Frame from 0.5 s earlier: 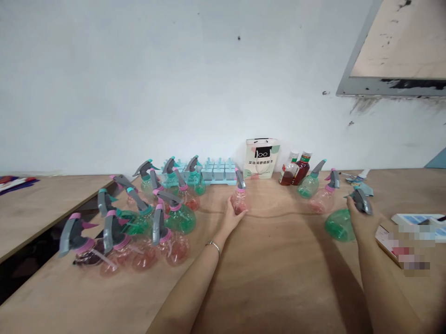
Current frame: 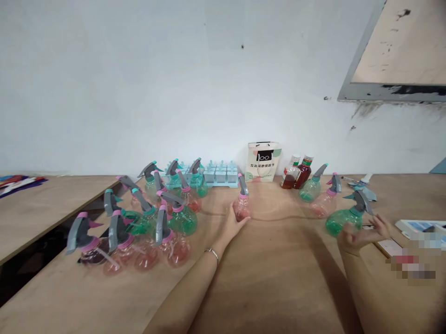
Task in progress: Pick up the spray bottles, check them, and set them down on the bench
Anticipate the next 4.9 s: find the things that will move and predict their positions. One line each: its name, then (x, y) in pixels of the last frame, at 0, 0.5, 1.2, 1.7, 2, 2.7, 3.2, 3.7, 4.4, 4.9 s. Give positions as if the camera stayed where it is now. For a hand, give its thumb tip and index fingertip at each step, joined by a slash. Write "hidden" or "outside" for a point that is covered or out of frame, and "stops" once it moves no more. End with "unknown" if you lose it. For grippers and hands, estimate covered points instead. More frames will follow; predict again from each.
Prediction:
pink spray bottle: (242, 203) (250, 231) (262, 228) (261, 236) (266, 240) (260, 238) (256, 232) (319, 248) (371, 252) (361, 245)
green spray bottle with pink collar: (182, 217) (182, 217) (182, 217) (182, 214) (195, 212) (215, 227) (215, 227) (215, 226) (215, 226) (223, 222)
left hand: (248, 217)/(235, 201) (257, 251)/(244, 232) (196, 253)/(171, 235) (199, 206)/(166, 198) (202, 209)/(186, 198) (218, 221)/(214, 218) (218, 221)/(213, 217) (218, 221)/(213, 216) (218, 221)/(213, 217) (228, 226)/(217, 214)
right hand: (344, 221)/(369, 217) (241, 222)/(242, 200) (261, 195)/(258, 196) (257, 201)/(253, 202) (259, 200)/(256, 204) (255, 202)/(254, 208) (255, 199)/(256, 207) (320, 216)/(319, 215) (379, 217)/(385, 213) (315, 236)/(317, 234)

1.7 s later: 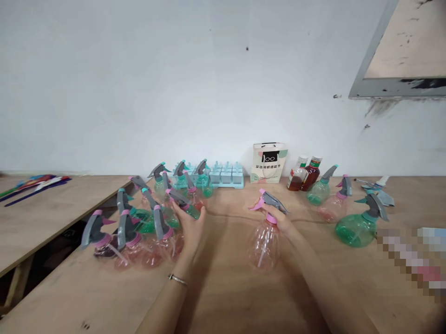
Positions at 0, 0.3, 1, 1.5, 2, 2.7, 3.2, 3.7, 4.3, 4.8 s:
pink spray bottle: (264, 239) (269, 244) (263, 241) (260, 235) (327, 255) (387, 263) (375, 255) stops
green spray bottle with pink collar: (187, 214) (200, 212) (219, 228) (219, 228) (219, 227) (220, 227) (228, 223) (239, 229) (245, 235) (248, 233)
pink spray bottle: (196, 196) (196, 196) (196, 196) (196, 196) (196, 196) (196, 196) (196, 196) (196, 196) (194, 196) (216, 204)
left hand: (204, 206)/(173, 199) (207, 210)/(192, 199) (222, 222)/(218, 219) (222, 222)/(218, 218) (222, 222)/(218, 217) (222, 222)/(217, 218) (232, 227)/(221, 215) (245, 244)/(236, 219) (205, 194)/(181, 194) (224, 209)/(208, 201)
right hand: (260, 203)/(256, 205) (262, 202)/(260, 207) (259, 204)/(258, 210) (259, 201)/(260, 209) (328, 221)/(327, 220) (396, 225)/(403, 220) (322, 242)/(325, 240) (227, 217)/(224, 201) (241, 198)/(237, 199) (244, 197)/(241, 199)

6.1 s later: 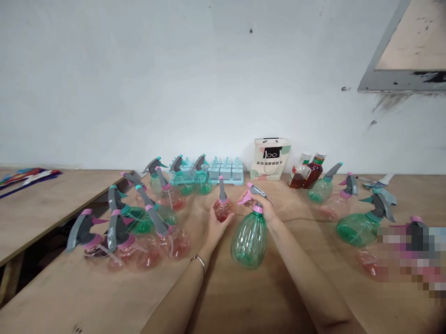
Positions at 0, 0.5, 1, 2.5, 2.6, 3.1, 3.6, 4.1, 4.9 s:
green spray bottle with pink collar: (249, 235) (252, 234) (283, 199) (303, 189) stops
pink spray bottle: (223, 207) (223, 206) (223, 206) (235, 212) (239, 215) (249, 220) (255, 218) (262, 228) (260, 231)
green spray bottle with teal collar: (202, 179) (202, 179) (202, 179) (202, 179) (202, 179) (202, 179) (202, 179) (202, 177) (220, 201)
left hand: (233, 213)/(220, 200) (233, 213)/(220, 200) (233, 213)/(219, 200) (243, 225)/(229, 203) (246, 231)/(234, 206) (257, 240)/(241, 214) (216, 226)/(208, 218) (215, 181)/(191, 175) (228, 206)/(215, 195)
right hand: (249, 193)/(248, 198) (249, 192)/(247, 198) (281, 180)/(282, 178) (272, 193)/(276, 187) (253, 203)/(257, 186) (240, 203)/(236, 191) (256, 195)/(250, 187) (256, 191)/(250, 190) (253, 199)/(249, 198)

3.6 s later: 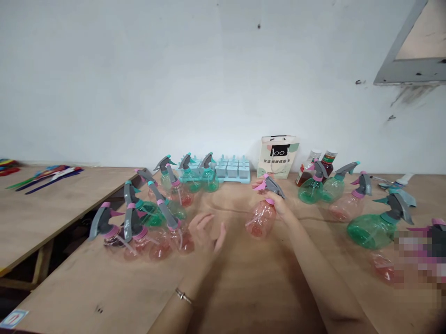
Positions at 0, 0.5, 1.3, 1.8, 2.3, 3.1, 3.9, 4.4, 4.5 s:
pink spray bottle: (262, 215) (269, 224) (266, 227) (262, 224) (262, 225) (262, 226) (315, 202) (329, 207) (329, 207)
green spray bottle with teal collar: (209, 177) (210, 174) (227, 198) stops
left hand: (224, 222)/(216, 213) (222, 178)/(199, 172) (235, 203)/(222, 192) stops
right hand: (263, 192)/(257, 185) (263, 188)/(257, 187) (261, 196)/(256, 195) (259, 190)/(253, 191) (257, 193)/(253, 196) (257, 191)/(257, 202) (315, 177)/(317, 179) (350, 181)/(369, 176) unknown

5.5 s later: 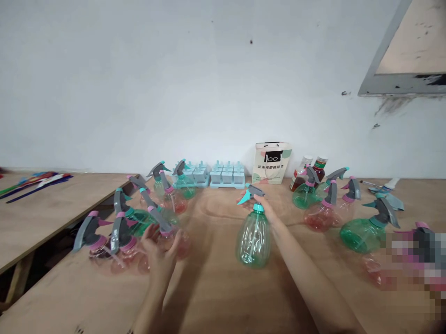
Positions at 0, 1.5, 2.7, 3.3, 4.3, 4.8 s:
green spray bottle with teal collar: (254, 234) (248, 234) (246, 235) (306, 242) (336, 236) (336, 236)
pink spray bottle: (173, 241) (214, 224) (216, 226) (216, 224) (225, 224) (240, 238)
left hand: (180, 231)/(154, 224) (222, 226)/(214, 215) (223, 226)/(214, 215) (223, 226)/(214, 216) (234, 234)/(222, 215) (248, 250)/(235, 224)
right hand: (251, 194)/(243, 195) (250, 193)/(248, 204) (247, 195)/(246, 205) (307, 213)/(309, 213) unknown

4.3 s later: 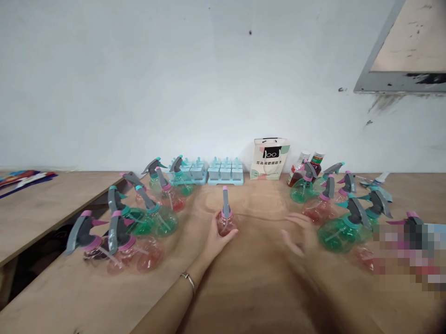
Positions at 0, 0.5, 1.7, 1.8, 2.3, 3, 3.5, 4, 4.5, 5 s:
pink spray bottle: (226, 220) (241, 233) (254, 243) (252, 243) (254, 244) (249, 238) (247, 237) (316, 256) (365, 265) (365, 263)
green spray bottle with teal collar: (161, 217) (161, 217) (167, 210) (182, 220) (210, 218) (215, 217) (215, 217) (214, 215) (214, 215) (218, 217)
left hand: (235, 229)/(222, 211) (250, 244)/(236, 219) (179, 205)/(171, 198) (186, 208)/(179, 201) (216, 219)/(208, 205) (222, 222)/(212, 207) (222, 223)/(212, 207) (223, 223)/(212, 207) (222, 223)/(211, 207) (229, 224)/(210, 212)

